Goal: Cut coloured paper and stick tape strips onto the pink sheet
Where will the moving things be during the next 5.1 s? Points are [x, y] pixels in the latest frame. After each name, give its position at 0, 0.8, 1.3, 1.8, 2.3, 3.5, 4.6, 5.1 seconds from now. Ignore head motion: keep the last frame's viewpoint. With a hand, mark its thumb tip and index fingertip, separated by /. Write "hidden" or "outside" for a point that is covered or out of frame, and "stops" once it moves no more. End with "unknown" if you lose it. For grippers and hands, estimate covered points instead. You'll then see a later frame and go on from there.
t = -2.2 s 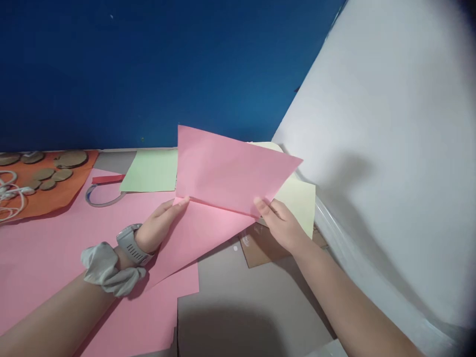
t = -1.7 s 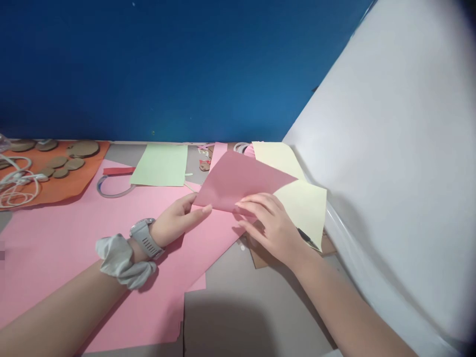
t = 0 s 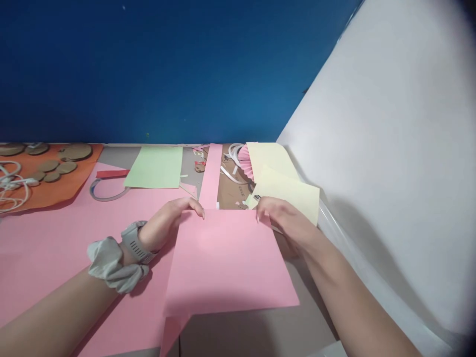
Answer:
folded pink paper piece: [227, 260] [228, 272] [242, 264] [240, 266] [230, 260] [225, 245] [232, 265] [229, 269]
left hand: [199, 205]/[202, 214] [219, 222]/[222, 228] [214, 223]/[216, 229] [219, 226]/[219, 217] [218, 219]/[215, 228] [206, 204]/[201, 213] [222, 225]/[224, 231] [218, 225]/[216, 239]
right hand: [260, 205]/[259, 216] [229, 224]/[229, 236] [243, 221]/[241, 233] [241, 221]/[240, 233] [238, 219]/[238, 227] [261, 208]/[258, 214] [242, 210]/[244, 218] [234, 219]/[225, 223]

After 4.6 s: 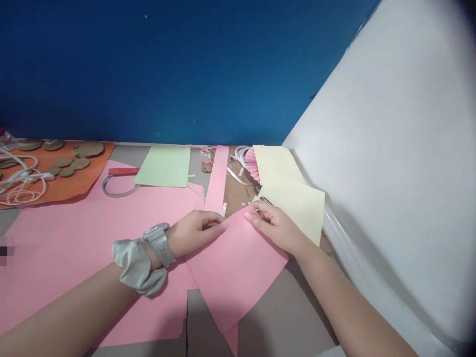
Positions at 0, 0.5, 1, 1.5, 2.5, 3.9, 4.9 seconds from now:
folded pink paper piece: [237, 266] [233, 269] [242, 258] [256, 243] [235, 226] [229, 233] [229, 226]
left hand: [228, 227]/[229, 232] [224, 227]/[222, 240] [220, 230]/[216, 241] [221, 229]/[218, 241] [222, 210]/[222, 214] [215, 206]/[212, 218] [210, 201]/[208, 213]
right hand: [248, 212]/[250, 221] [240, 221]/[231, 224] [255, 210]/[248, 212] [275, 197]/[270, 199] [264, 199]/[267, 176] [255, 204]/[250, 206] [268, 195]/[260, 195]

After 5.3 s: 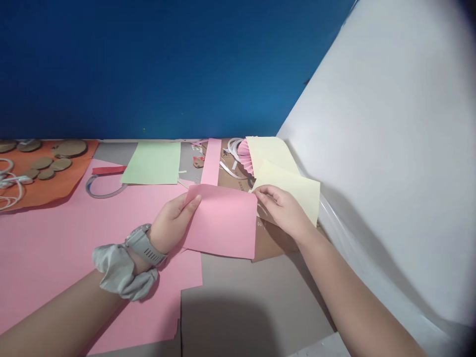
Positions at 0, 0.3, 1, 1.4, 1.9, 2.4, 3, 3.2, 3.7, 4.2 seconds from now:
folded pink paper piece: [222, 221] [220, 221] [219, 224] [218, 225] [221, 220] [219, 210] [218, 213] [231, 202] [228, 207] [220, 220]
left hand: [202, 196]/[202, 209] [206, 204]/[207, 207] [205, 200]/[205, 204] [205, 200]/[206, 203] [205, 198]/[206, 196] [194, 190]/[200, 190] [180, 183]/[208, 188] [210, 206]/[215, 209] [215, 206]/[215, 216] [220, 215]/[193, 228]
right hand: [258, 191]/[251, 197] [260, 189]/[254, 195] [256, 196]/[250, 200] [260, 196]/[254, 204] [261, 190]/[254, 196] [262, 197]/[260, 178] [266, 198]/[247, 190] [274, 186]/[262, 185] [227, 227]/[224, 188] [231, 229]/[230, 193]

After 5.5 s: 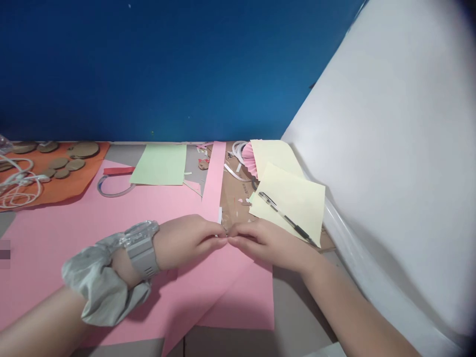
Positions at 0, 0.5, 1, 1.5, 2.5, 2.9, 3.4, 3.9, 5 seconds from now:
folded pink paper piece: [223, 283] [214, 273] [213, 284] [210, 288] [212, 282] [231, 269] [250, 247] [255, 239] [234, 250]
left hand: [228, 238]/[217, 249] [209, 245]/[200, 241] [212, 249]/[198, 251] [224, 231]/[219, 242] [223, 229]/[220, 238] [220, 231]/[219, 237] [221, 229]/[217, 235] [223, 229]/[217, 234] [222, 215]/[228, 217]
right hand: [233, 237]/[237, 251] [239, 226]/[242, 234] [238, 224]/[244, 236] [241, 217]/[240, 231] [233, 223]/[240, 235] [250, 211]/[251, 220] [272, 193]/[269, 199] [281, 187]/[279, 192] [242, 210]/[229, 209]

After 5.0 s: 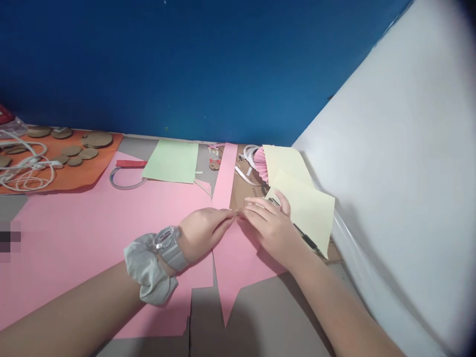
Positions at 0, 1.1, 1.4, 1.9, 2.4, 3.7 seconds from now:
folded pink paper piece: [242, 256] [260, 241] [246, 261] [248, 253] [249, 245] [247, 240]
left hand: [232, 219]/[236, 222] [223, 209]/[225, 207] [236, 225]/[234, 230] [230, 219]/[227, 227] [227, 214]/[224, 224] [226, 211]/[221, 220]
right hand: [252, 216]/[239, 213] [272, 210]/[261, 213] [260, 220]/[243, 221] [264, 217]/[249, 216] [275, 203]/[267, 207] [277, 200]/[270, 197]

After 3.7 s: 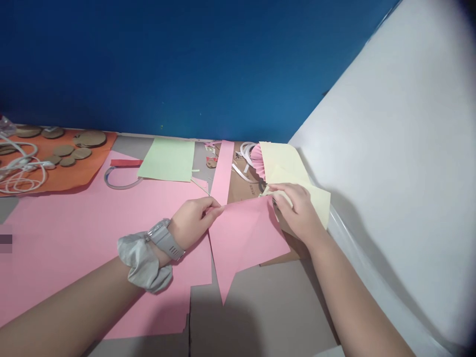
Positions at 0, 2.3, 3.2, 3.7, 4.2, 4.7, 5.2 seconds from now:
folded pink paper piece: [245, 236] [238, 210] [238, 206] [254, 258] [237, 271] [224, 233] [250, 226]
left hand: [223, 208]/[219, 217] [225, 204]/[229, 196] [222, 202]/[226, 202] [210, 199]/[220, 211] [233, 223]/[230, 225] [202, 184]/[202, 199] [187, 177]/[214, 188]

